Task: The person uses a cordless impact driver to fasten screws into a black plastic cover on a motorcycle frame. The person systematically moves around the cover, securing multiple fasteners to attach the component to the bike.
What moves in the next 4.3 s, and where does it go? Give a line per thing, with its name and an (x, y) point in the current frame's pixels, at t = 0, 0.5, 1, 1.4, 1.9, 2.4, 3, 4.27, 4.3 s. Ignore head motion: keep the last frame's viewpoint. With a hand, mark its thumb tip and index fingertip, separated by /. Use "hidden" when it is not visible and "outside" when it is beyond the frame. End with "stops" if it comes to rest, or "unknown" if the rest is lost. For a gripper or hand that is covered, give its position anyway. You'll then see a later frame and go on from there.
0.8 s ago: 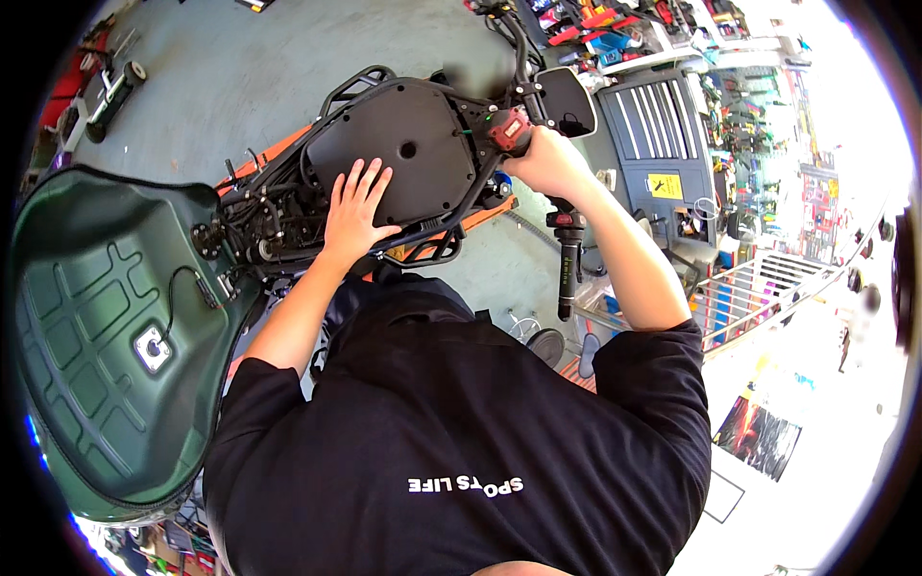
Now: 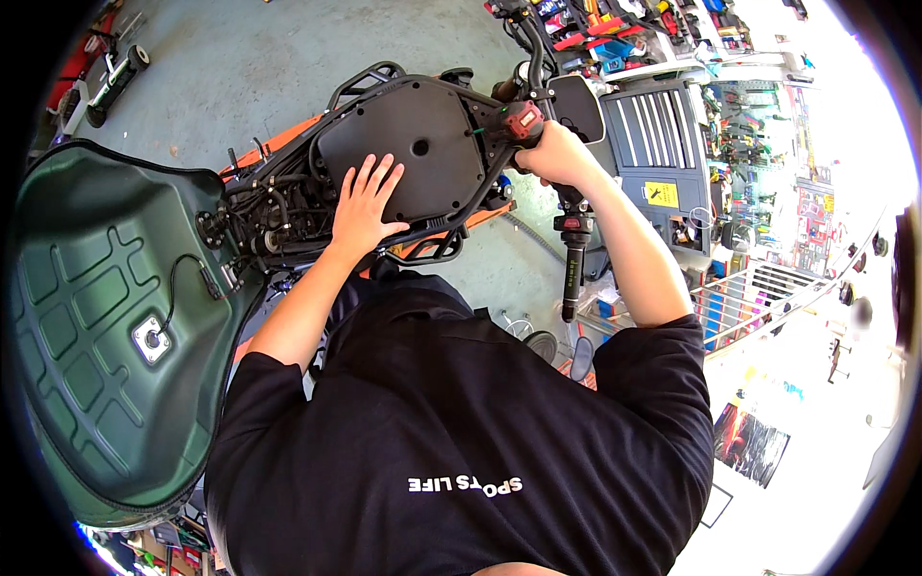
red and black cordless impact driver: (521, 124) (504, 119) (499, 124) (505, 123) (497, 116) (546, 182) (528, 180) (503, 171) (505, 171)
left hand: (404, 228)/(403, 164) (403, 229)/(402, 164) (406, 226)/(400, 164) (515, 130)/(521, 104) (494, 107)/(496, 83) (409, 183)/(408, 146) unknown
right hand: (522, 158)/(536, 161) (527, 146)/(537, 134) (526, 154)/(533, 154) (522, 148)/(526, 147) (525, 147)/(533, 141) (548, 215)/(560, 212) (535, 212)/(548, 209) (534, 193)/(537, 186) (535, 194)/(538, 186)

